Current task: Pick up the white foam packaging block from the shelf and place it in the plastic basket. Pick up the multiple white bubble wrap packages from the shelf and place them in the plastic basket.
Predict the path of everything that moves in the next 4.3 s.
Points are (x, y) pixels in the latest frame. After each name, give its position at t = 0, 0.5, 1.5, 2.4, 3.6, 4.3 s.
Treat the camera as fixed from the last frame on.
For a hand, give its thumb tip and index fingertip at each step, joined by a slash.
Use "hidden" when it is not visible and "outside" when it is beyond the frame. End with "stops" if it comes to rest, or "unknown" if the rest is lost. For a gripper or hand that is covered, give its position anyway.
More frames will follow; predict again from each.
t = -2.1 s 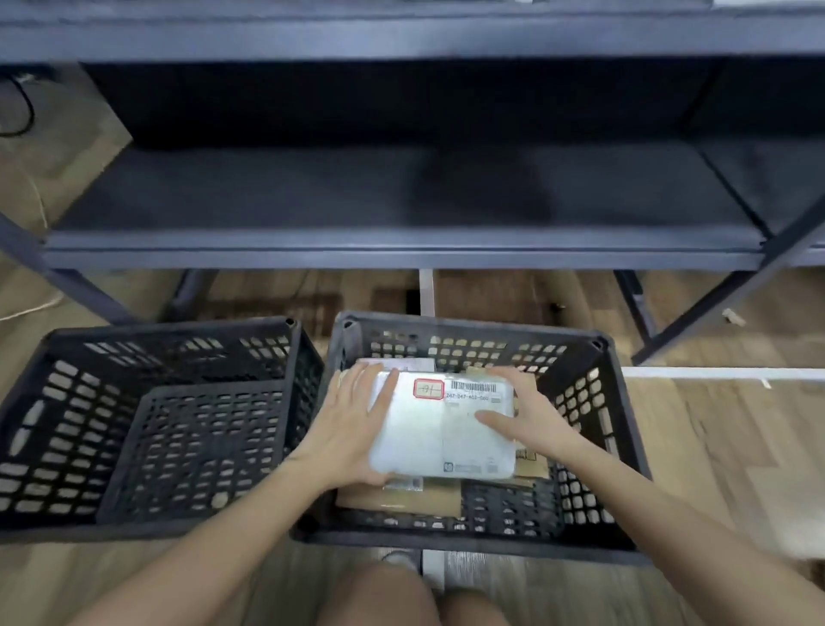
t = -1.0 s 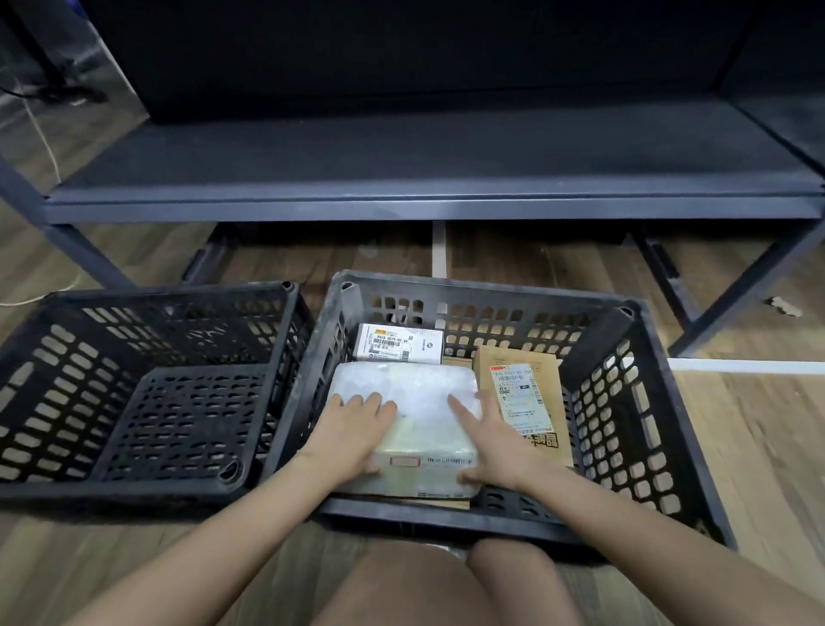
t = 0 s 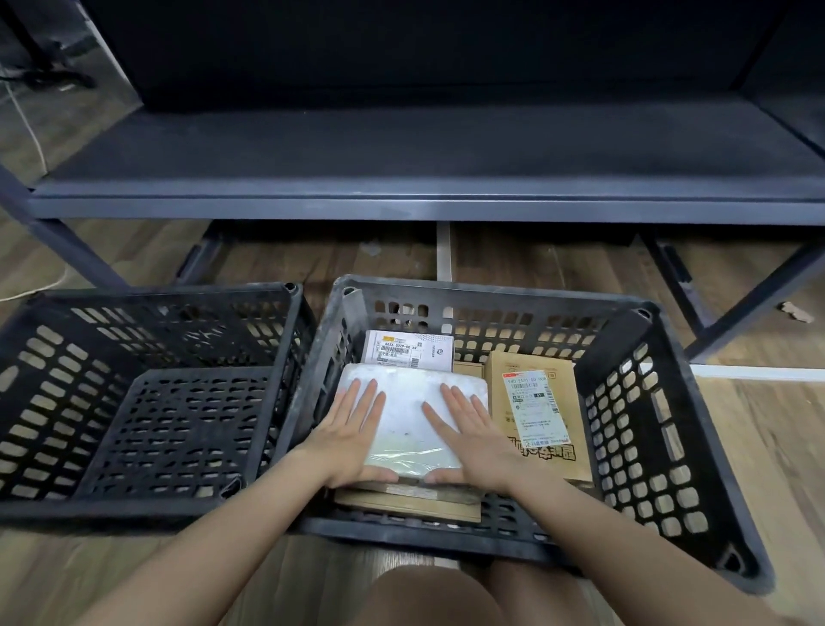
left hand: (404, 476)/(383, 390) (404, 457)/(372, 382) (372, 425)/(381, 386) unknown
right hand: (423, 476)/(422, 397) (413, 462)/(410, 388) (425, 433)/(425, 378) unknown

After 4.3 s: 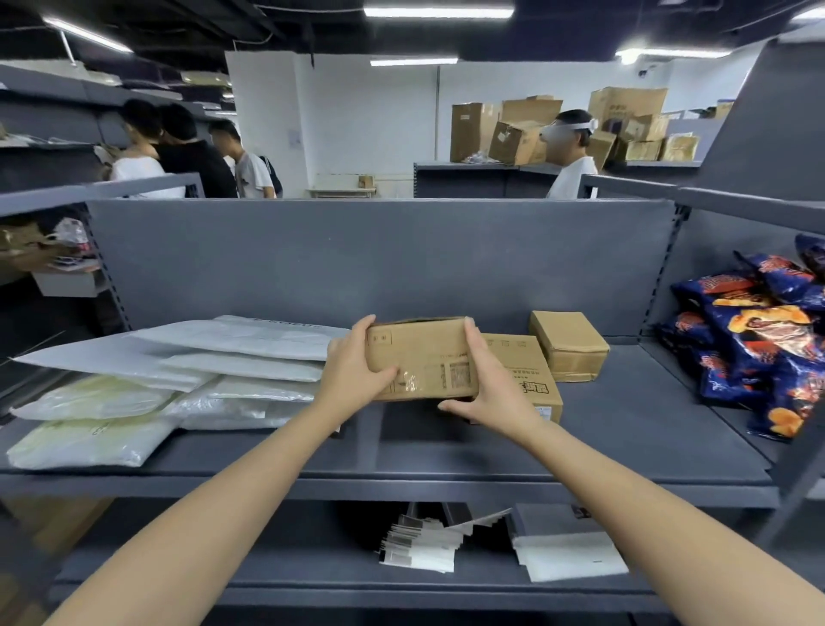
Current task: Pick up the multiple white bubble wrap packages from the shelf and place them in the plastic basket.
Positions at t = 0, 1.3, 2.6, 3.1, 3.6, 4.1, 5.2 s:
cardboard box with shipping labels: (420, 359) (442, 437) (452, 472) (439, 368) (458, 386) (431, 483) outside
left hand: (396, 366)/(370, 316) (448, 389)/(437, 293) (418, 405)/(416, 335) (364, 360)/(352, 337) (374, 397)/(359, 365) (367, 471)/(351, 429) outside
right hand: (436, 405)/(468, 314) (467, 400)/(444, 311) (450, 397)/(433, 342) (494, 387)/(564, 306) (515, 357)/(540, 313) (490, 441)/(506, 374) outside

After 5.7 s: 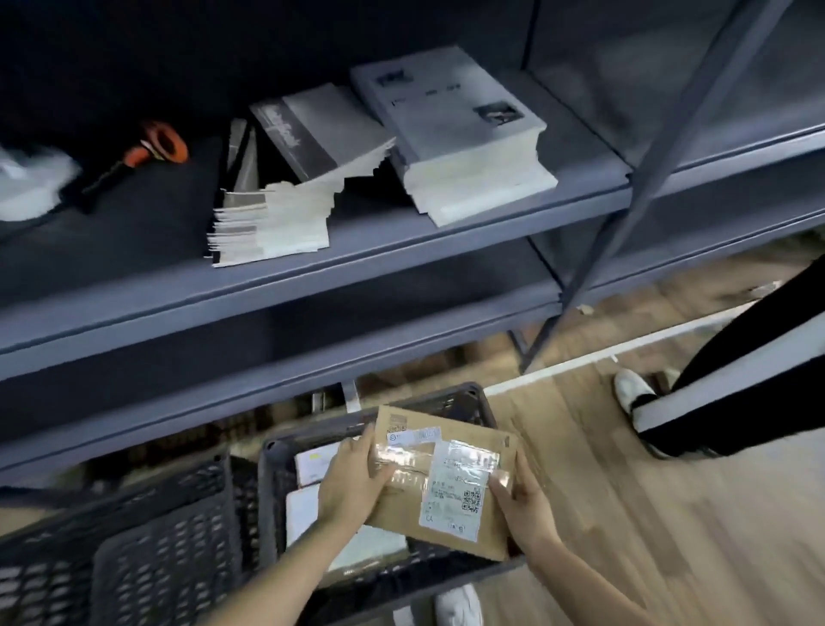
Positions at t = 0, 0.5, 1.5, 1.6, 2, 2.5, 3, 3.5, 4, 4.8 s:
cardboard box with shipping labels: (441, 480) (430, 458) (425, 455) (425, 456) (426, 455) (411, 460) (411, 460) hidden hidden hidden
left hand: (399, 456)/(371, 413) (438, 476)/(434, 423) (416, 480)/(410, 436) (415, 479)/(412, 436) (411, 479)/(411, 434) (381, 462)/(388, 442) outside unknown
right hand: (489, 477)/(511, 440) (448, 502)/(466, 487) (455, 489)/(438, 444) (460, 494)/(440, 445) (451, 483)/(440, 441) (410, 444)/(401, 407) outside unknown

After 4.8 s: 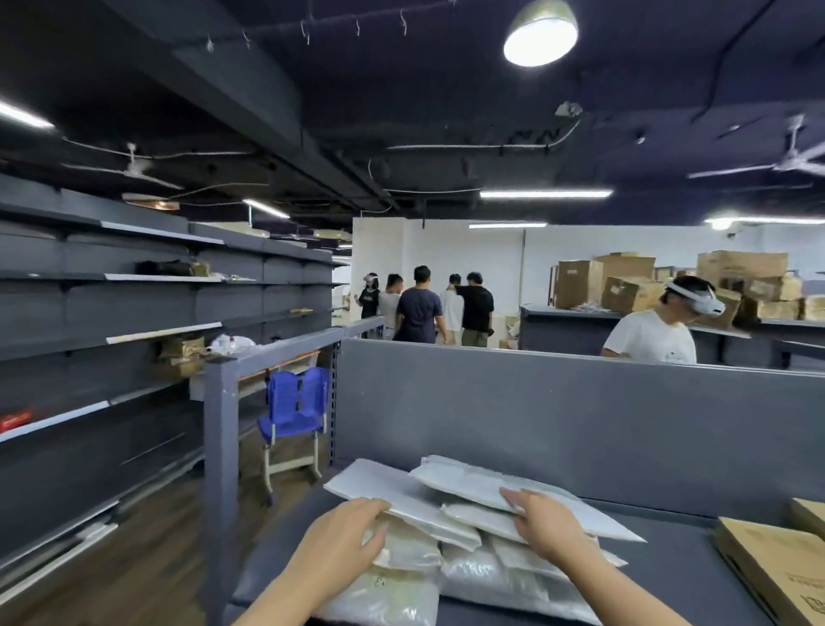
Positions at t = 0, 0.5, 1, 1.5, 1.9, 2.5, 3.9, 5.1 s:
large white bubble mailer with yellowish tape: (522, 497) (518, 489) (512, 432) (508, 374) (522, 392) (514, 463) (545, 476) (658, 585)
left hand: (389, 513)/(398, 488) (385, 508)/(393, 485) (438, 481)/(427, 439) (463, 423)/(400, 376) (448, 395)/(405, 351) (451, 412)/(433, 351) (456, 492)/(409, 422) outside/(455, 495)
right hand: (518, 510)/(497, 481) (520, 491)/(494, 469) (546, 398)/(533, 392) (611, 343)/(602, 362) (636, 349)/(630, 372) (627, 393)/(677, 333) (660, 513)/(662, 476) outside

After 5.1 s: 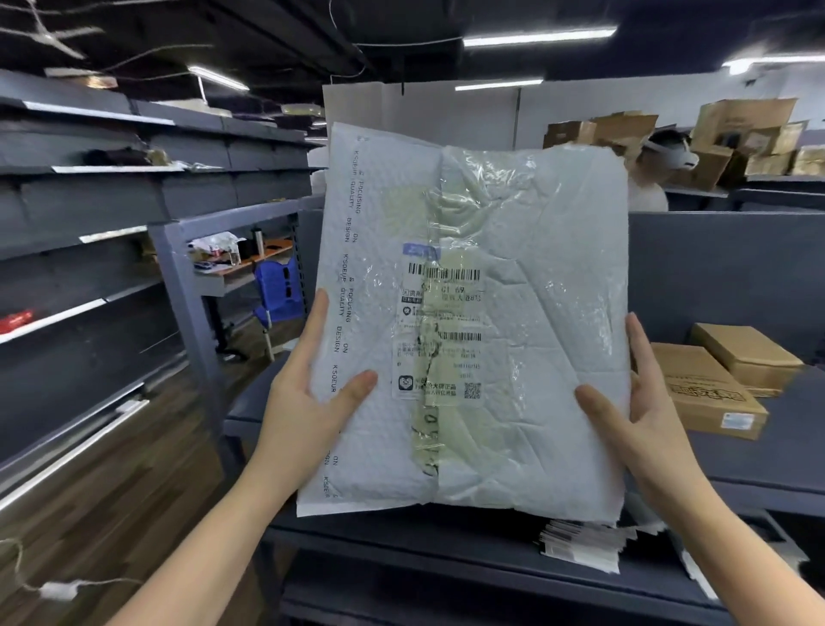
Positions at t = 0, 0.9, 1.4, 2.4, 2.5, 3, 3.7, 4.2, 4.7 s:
large white bubble mailer with yellowish tape: (470, 329) (343, 439) (251, 491) outside outside outside outside outside outside
left hand: (376, 373)/(327, 284) (271, 453)/(227, 379) (207, 490)/(199, 420) outside outside outside outside outside outside
right hand: (571, 390)/(632, 312) (443, 461)/(476, 393) (350, 537)/(383, 480) outside outside outside outside outside outside

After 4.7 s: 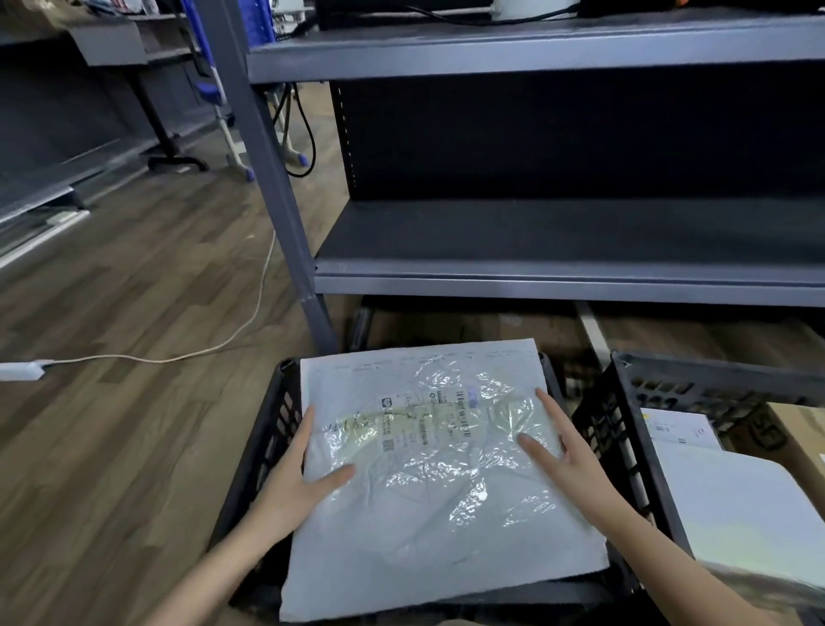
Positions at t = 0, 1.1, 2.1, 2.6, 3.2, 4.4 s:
large white bubble mailer with yellowish tape: (436, 475) (434, 497) (437, 510) (437, 516) (440, 500) hidden
left hand: (363, 469)/(316, 397) (404, 509)/(364, 450) (413, 565)/(437, 483) (392, 551)/(430, 491) (415, 466)/(426, 440) unknown
right hand: (513, 436)/(529, 384) (492, 532)/(510, 459) (472, 578)/(451, 487) (490, 556)/(454, 496) (466, 459)/(452, 432) unknown

